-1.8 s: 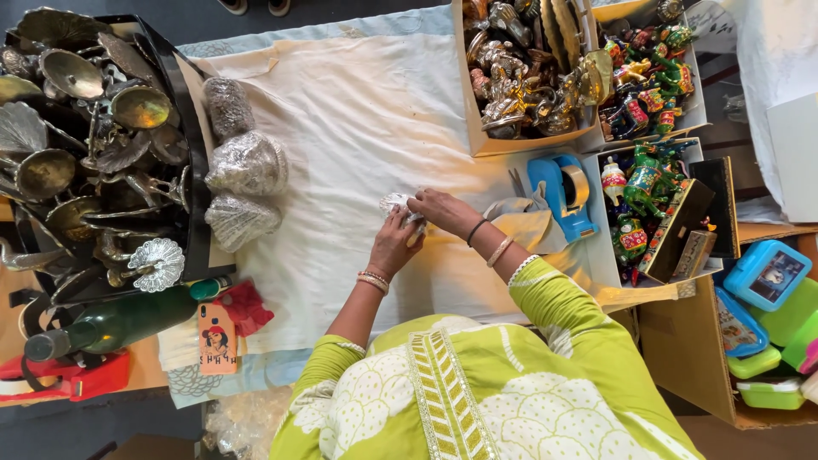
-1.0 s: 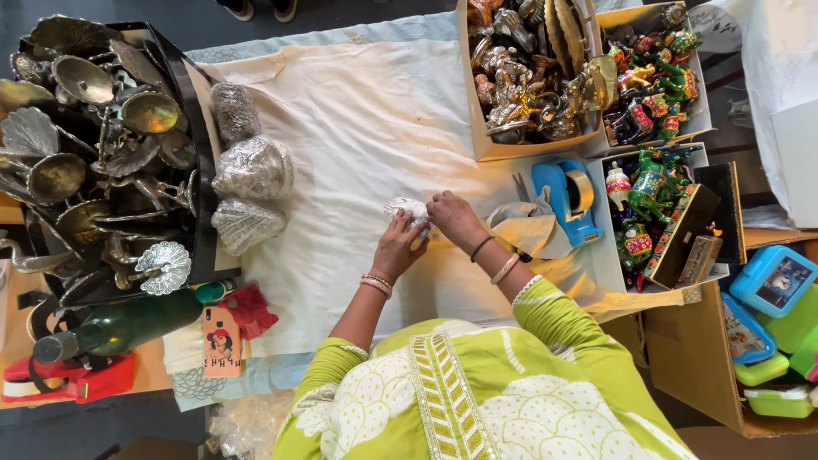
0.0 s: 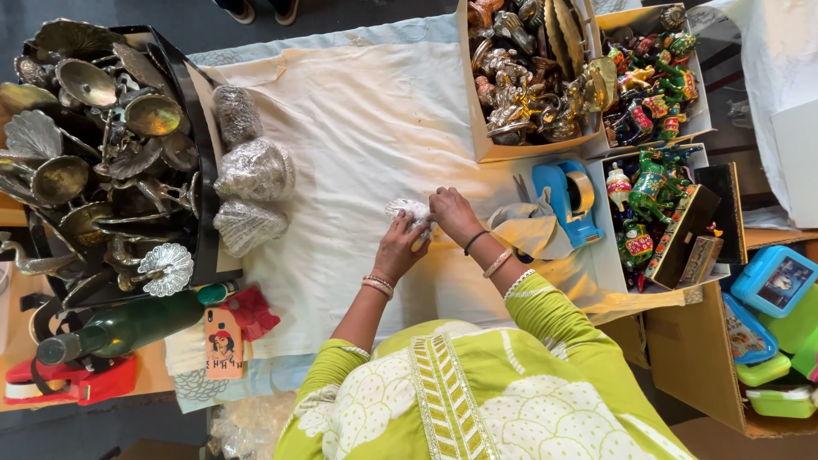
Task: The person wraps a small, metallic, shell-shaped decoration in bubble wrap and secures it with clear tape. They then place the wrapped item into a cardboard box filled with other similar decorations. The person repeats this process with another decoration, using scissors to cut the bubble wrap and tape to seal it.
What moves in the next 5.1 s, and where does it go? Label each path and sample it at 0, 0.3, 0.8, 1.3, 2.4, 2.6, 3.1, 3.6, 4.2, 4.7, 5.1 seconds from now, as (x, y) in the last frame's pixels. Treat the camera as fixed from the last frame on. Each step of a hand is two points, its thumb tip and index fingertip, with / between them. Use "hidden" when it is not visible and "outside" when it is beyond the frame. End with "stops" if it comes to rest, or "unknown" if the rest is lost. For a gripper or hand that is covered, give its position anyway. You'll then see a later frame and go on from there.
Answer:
right hand: (430, 216)/(435, 211) (429, 214)/(436, 210) (429, 212)/(436, 209) (430, 196)/(434, 195) (421, 213)/(427, 210) (423, 197)/(430, 197) (430, 222)/(432, 223) (425, 222)/(428, 218) (421, 217)/(417, 206) (447, 207)/(451, 202) (575, 233)/(577, 229)

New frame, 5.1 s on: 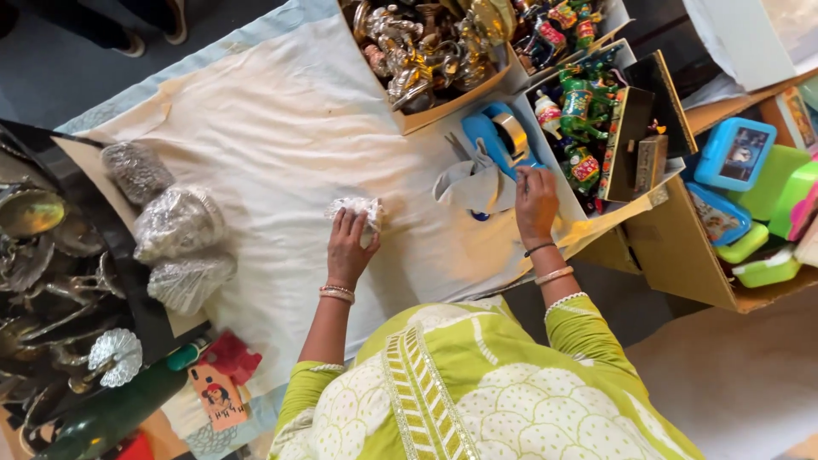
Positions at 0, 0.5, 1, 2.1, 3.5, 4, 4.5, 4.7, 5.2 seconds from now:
plastic-wrapped silver shell decoration: (357, 212) (358, 214) (358, 214) (359, 215) (355, 214) (356, 216) (345, 224) (353, 221) (346, 238)
left hand: (375, 234)/(364, 212) (376, 234)/(366, 213) (375, 234)/(364, 213) (379, 234)/(368, 212) (378, 234)/(357, 211) (376, 234)/(350, 206) (347, 235)/(325, 214) (354, 235)/(336, 211) (340, 249)/(328, 223)
right hand: (521, 174)/(521, 169) (532, 164)/(539, 164) (541, 168)/(545, 168) (452, 208)/(452, 205) (361, 208)/(368, 190) (370, 192)/(375, 190) (372, 257)/(346, 220) (380, 239)/(353, 211) (376, 227)/(356, 223)

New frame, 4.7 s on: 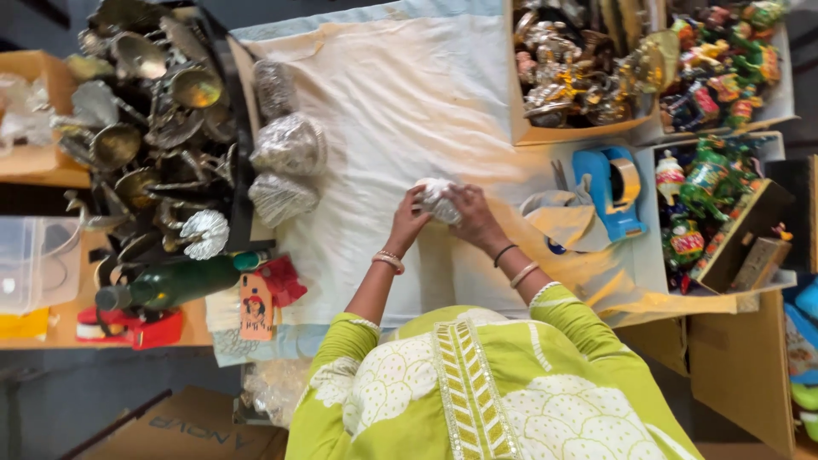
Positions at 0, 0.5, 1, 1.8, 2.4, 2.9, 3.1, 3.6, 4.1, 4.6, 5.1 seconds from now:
plastic-wrapped silver shell decoration: (437, 201) (428, 212) (389, 198) (307, 89) (311, 95) (308, 95) (273, 31) stops
left hand: (429, 215)/(422, 186) (418, 220)/(413, 193) (384, 198)/(375, 181) (325, 82)/(295, 78) (329, 90)/(303, 80) (328, 94)/(296, 76) (361, 134)/(339, 116) (375, 310)/(369, 291) (328, 364)/(309, 372) (348, 319)/(328, 312) (334, 383)/(331, 384)
right hand: (452, 227)/(442, 191) (456, 215)/(435, 205) (451, 206)/(447, 192) (463, 224)/(459, 202) (471, 224)/(466, 203) (473, 227)/(468, 208) (470, 229)/(465, 212) (471, 199)/(465, 181) (464, 188)/(451, 172) (443, 203)/(430, 196) (369, 237)/(359, 239)

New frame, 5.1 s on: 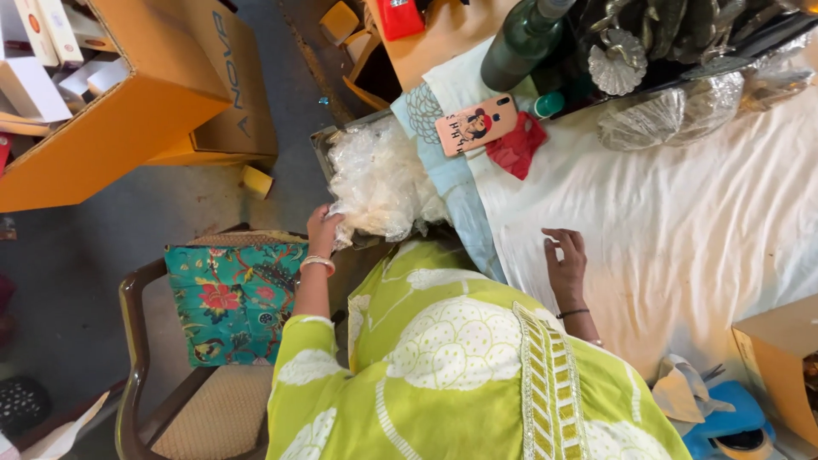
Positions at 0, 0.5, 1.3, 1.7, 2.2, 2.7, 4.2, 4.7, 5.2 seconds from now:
clear bubble wrap sheet: (348, 220) (411, 229) (429, 203) (435, 198) (422, 206) (422, 189) (524, 195) (534, 196) (579, 242)
left hand: (343, 213)/(337, 207) (408, 224)/(411, 218) (403, 202)/(397, 179) (415, 208)/(398, 187) (401, 200)/(398, 193) (390, 180)/(388, 172) (445, 216)/(440, 195) (425, 183)/(428, 170) (345, 180)/(337, 162)
right hand: (548, 240)/(545, 230) (420, 237)/(409, 197) (456, 217)/(446, 206) (456, 208)/(443, 192) (435, 208)/(436, 193) (447, 192)/(459, 160) (537, 204)/(549, 190) (600, 229)/(603, 224) (582, 261)/(591, 257)

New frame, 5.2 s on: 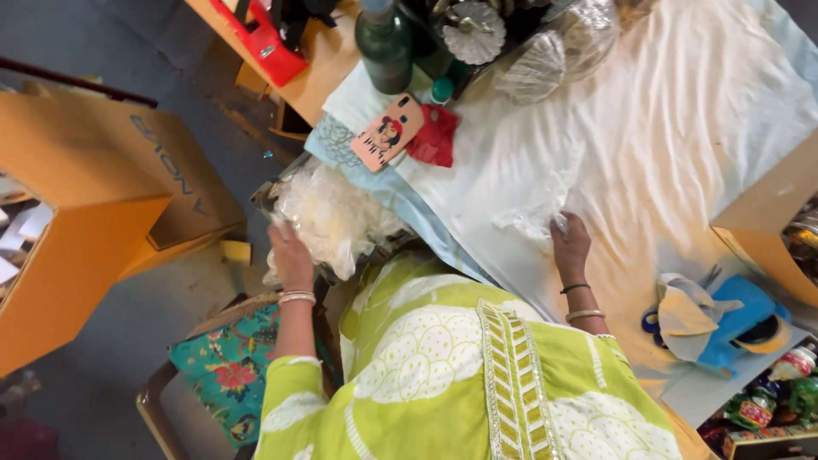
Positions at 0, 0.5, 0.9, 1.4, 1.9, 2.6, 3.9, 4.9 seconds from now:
left hand: (301, 234)/(287, 221) (364, 272)/(359, 246) (332, 242)/(333, 235) (367, 253)/(358, 242) (384, 271)/(382, 253) (386, 211)/(380, 193) (351, 241)/(349, 241) (373, 246)/(381, 236)

